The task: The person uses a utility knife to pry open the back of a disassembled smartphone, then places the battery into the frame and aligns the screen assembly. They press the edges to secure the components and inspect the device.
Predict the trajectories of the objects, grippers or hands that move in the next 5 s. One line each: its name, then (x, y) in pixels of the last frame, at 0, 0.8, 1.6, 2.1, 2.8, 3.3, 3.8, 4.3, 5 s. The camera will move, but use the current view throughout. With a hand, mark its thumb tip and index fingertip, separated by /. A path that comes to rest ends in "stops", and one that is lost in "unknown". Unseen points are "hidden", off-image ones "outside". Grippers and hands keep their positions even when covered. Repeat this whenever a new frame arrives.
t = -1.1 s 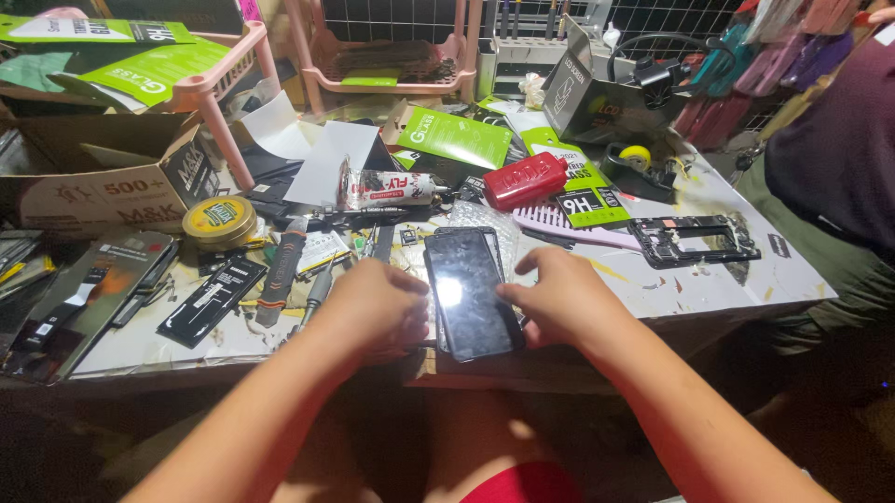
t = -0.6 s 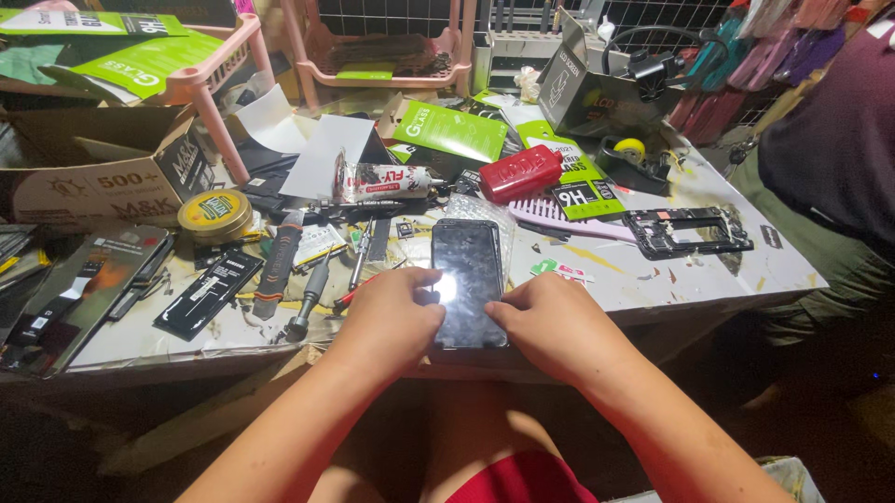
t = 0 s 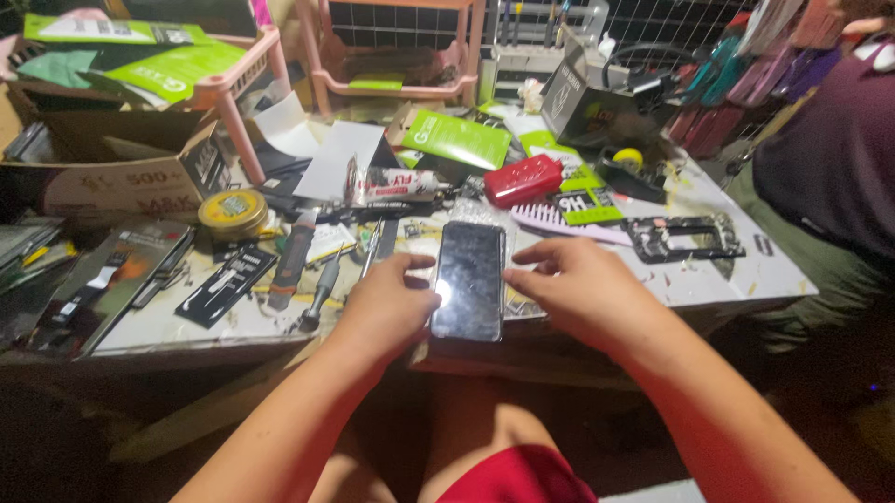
left hand: (433, 300)/(430, 264) (422, 294)/(413, 253) (417, 227)/(425, 212) (420, 228)/(417, 212) (422, 231)/(415, 217) unknown
right hand: (506, 272)/(519, 263) (471, 285)/(483, 281) (460, 235)/(475, 197) (470, 243)/(493, 198) (468, 245)/(491, 200) (467, 247)/(489, 203) (470, 246)/(491, 202) (467, 244)/(490, 198) (449, 241)/(472, 197)

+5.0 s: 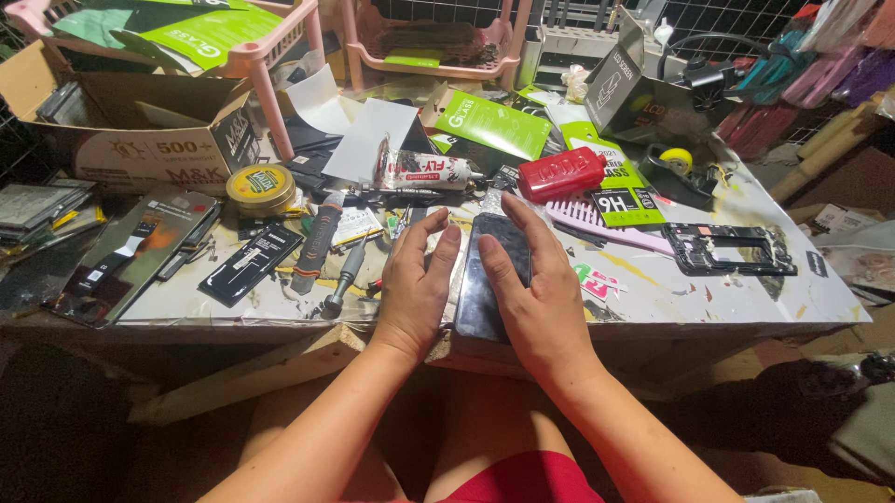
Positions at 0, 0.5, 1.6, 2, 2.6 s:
left hand: (455, 232)/(443, 215) (454, 232)/(444, 216) (487, 244)/(475, 198) unknown

